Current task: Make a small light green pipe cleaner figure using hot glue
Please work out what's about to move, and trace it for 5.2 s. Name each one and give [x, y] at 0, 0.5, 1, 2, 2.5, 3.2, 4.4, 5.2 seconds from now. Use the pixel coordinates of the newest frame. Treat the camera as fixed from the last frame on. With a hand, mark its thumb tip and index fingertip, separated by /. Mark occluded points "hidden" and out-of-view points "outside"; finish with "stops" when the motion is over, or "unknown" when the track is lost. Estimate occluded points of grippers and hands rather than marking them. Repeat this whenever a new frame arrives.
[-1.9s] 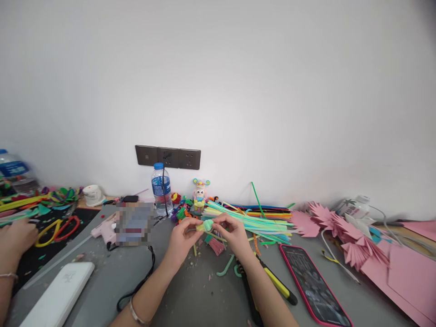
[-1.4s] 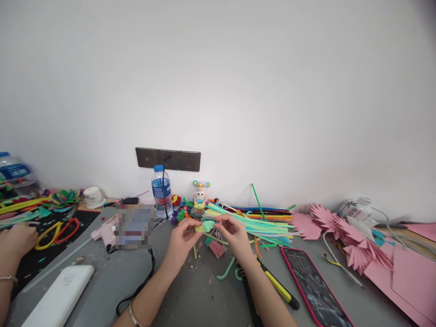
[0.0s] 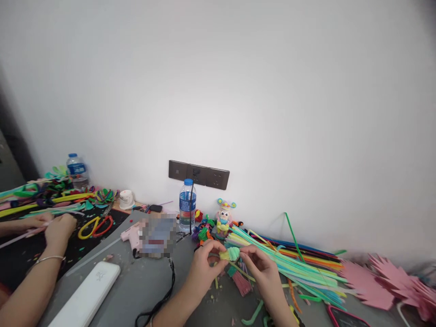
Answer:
short light green pipe cleaner with curled end: [255, 314] [255, 314] [255, 314] [255, 314] [255, 314] [255, 314] [255, 314] [246, 310]
left hand: [226, 260]/[226, 254] [227, 261]/[226, 255] [226, 258]/[225, 254] [227, 258]/[226, 255] [226, 257]/[226, 255] [228, 259]/[227, 255] [229, 258]/[225, 251] [230, 261]/[214, 257]
right hand: [241, 253]/[240, 254] [240, 253]/[240, 255] [240, 253]/[239, 254] [240, 253]/[240, 256] [242, 252]/[239, 247] [241, 254]/[239, 253] [249, 248]/[245, 242] [248, 310]/[252, 317]

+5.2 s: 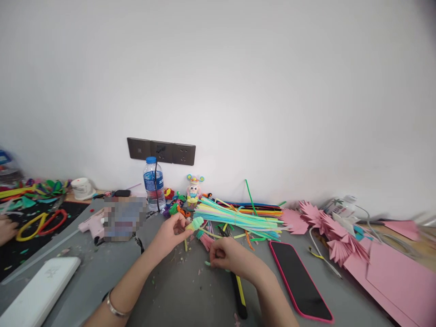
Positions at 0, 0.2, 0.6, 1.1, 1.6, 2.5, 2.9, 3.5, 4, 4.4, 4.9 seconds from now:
light green and yellow pipe cleaner figure: [196, 223] [195, 229] [196, 253] stops
short light green pipe cleaner with curled end: [208, 263] [225, 229] [227, 231] [203, 234] [206, 237] [200, 229] [200, 227] [209, 241] [204, 226] [204, 228] [208, 234]
left hand: [194, 229]/[181, 229] [192, 235]/[179, 234] [192, 257]/[189, 252] [198, 238]/[198, 237] [203, 245]/[198, 249] [194, 222]/[192, 227] [193, 221]/[191, 227] [205, 243]/[207, 253] [197, 224]/[195, 230] [198, 225]/[194, 232] [202, 237]/[201, 244]
right hand: [210, 263]/[213, 267] [229, 219]/[228, 225] [233, 210]/[230, 210] [218, 218]/[220, 224] [214, 219]/[218, 226] [220, 219]/[222, 223] [217, 220]/[220, 224] [215, 221]/[218, 229] [221, 219]/[223, 224] stops

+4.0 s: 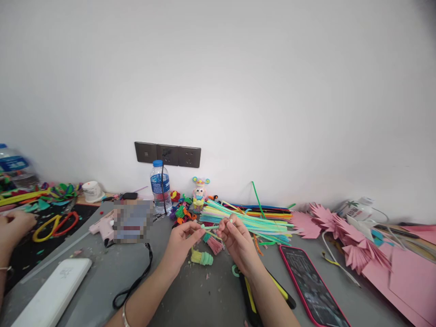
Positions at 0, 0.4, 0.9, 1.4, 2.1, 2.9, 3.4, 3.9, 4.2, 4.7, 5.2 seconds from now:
short light green pipe cleaner with curled end: [211, 229] [211, 231] [216, 237] [207, 230] [209, 230] [213, 228] [208, 233] [211, 250] [210, 246] [208, 254] [211, 248]
left hand: [205, 227]/[202, 233] [205, 228]/[201, 235] [210, 240]/[209, 248] [202, 224]/[200, 232] [205, 231]/[202, 234] [207, 233]/[198, 244] [202, 223]/[202, 236] [210, 253]/[205, 259] [208, 243]/[204, 255] [212, 234]/[209, 245] [214, 250]/[208, 257]
right hand: [229, 222]/[231, 227] [227, 222]/[230, 228] [228, 220]/[230, 227] [223, 223]/[225, 229] [226, 220]/[226, 227] [219, 224]/[219, 226] [215, 235]/[216, 236] [218, 247]/[215, 241] [215, 245]/[212, 240] [207, 248]/[209, 251] [215, 249]/[220, 256]

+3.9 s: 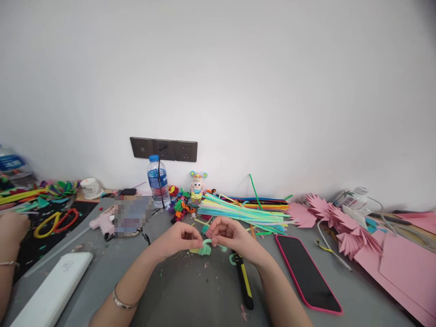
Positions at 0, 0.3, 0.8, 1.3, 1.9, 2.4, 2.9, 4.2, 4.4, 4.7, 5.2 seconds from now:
short light green pipe cleaner with curled end: [207, 241] [206, 237] [205, 245] [208, 239] [209, 233] [205, 235] [217, 235] [207, 228] [204, 224] [204, 221] [206, 225]
left hand: [206, 243]/[202, 249] [205, 235]/[201, 246] [208, 226]/[206, 236] [210, 241]/[205, 248] [202, 231]/[191, 236] [203, 228]/[193, 237] [201, 222]/[207, 233] [203, 223]/[201, 232] [201, 220]/[199, 226] [199, 218]/[197, 226] [201, 222]/[199, 229]
right hand: [214, 238]/[211, 232] [211, 236]/[208, 232] [203, 240]/[205, 242] [211, 240]/[216, 246] [217, 225]/[217, 235] [206, 245]/[211, 249] [221, 246]/[226, 248] [209, 230]/[212, 236] [208, 227]/[210, 232] [209, 226]/[211, 229] [209, 231]/[212, 234]

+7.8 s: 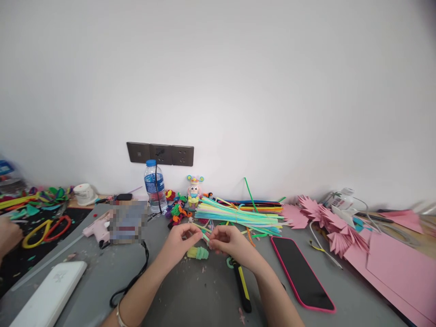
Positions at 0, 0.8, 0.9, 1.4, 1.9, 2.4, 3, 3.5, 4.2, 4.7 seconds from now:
light green and yellow pipe cleaner figure: [198, 253] [198, 253] [198, 253] [198, 253] [198, 253] [198, 253] [199, 224] [202, 227] [202, 230] [207, 234]
short light green pipe cleaner with curled end: [205, 237] [204, 236] [204, 237] [205, 236] [206, 229] [221, 225] stops
left hand: [204, 232]/[202, 239] [203, 234]/[200, 238] [203, 235]/[201, 236] [203, 234]/[204, 235] [206, 239]/[203, 244] [196, 259]/[195, 251] [203, 231]/[201, 226] [205, 234]/[205, 227] [209, 238]/[205, 232] [211, 242]/[207, 239]
right hand: [207, 242]/[212, 245] [207, 242]/[211, 248] [206, 245]/[211, 248] [207, 240]/[211, 242] [210, 226]/[211, 231] [223, 216]/[228, 223] [220, 217]/[217, 213] [220, 218]/[221, 219] [223, 216]/[221, 216] [221, 216]/[222, 216]

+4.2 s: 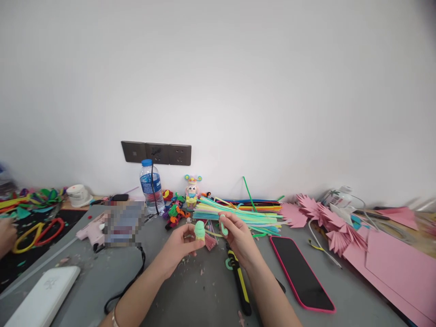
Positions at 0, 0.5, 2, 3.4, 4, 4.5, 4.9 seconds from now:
light green and yellow pipe cleaner figure: [200, 232] [205, 236] [205, 234] [193, 222] [198, 228] stops
short light green pipe cleaner with curled end: [223, 228] [220, 226] [209, 225] [207, 223] [207, 227] [207, 228] [206, 232]
left hand: [208, 240]/[204, 233] [210, 244]/[205, 240] [206, 237]/[203, 238] [198, 228]/[199, 223] [203, 237]/[204, 229] stops
right hand: [222, 217]/[220, 217] [220, 217]/[220, 217] [213, 230]/[208, 225] [214, 223]/[213, 223] [210, 229]/[208, 228] [210, 227]/[213, 233] [209, 231]/[213, 238]

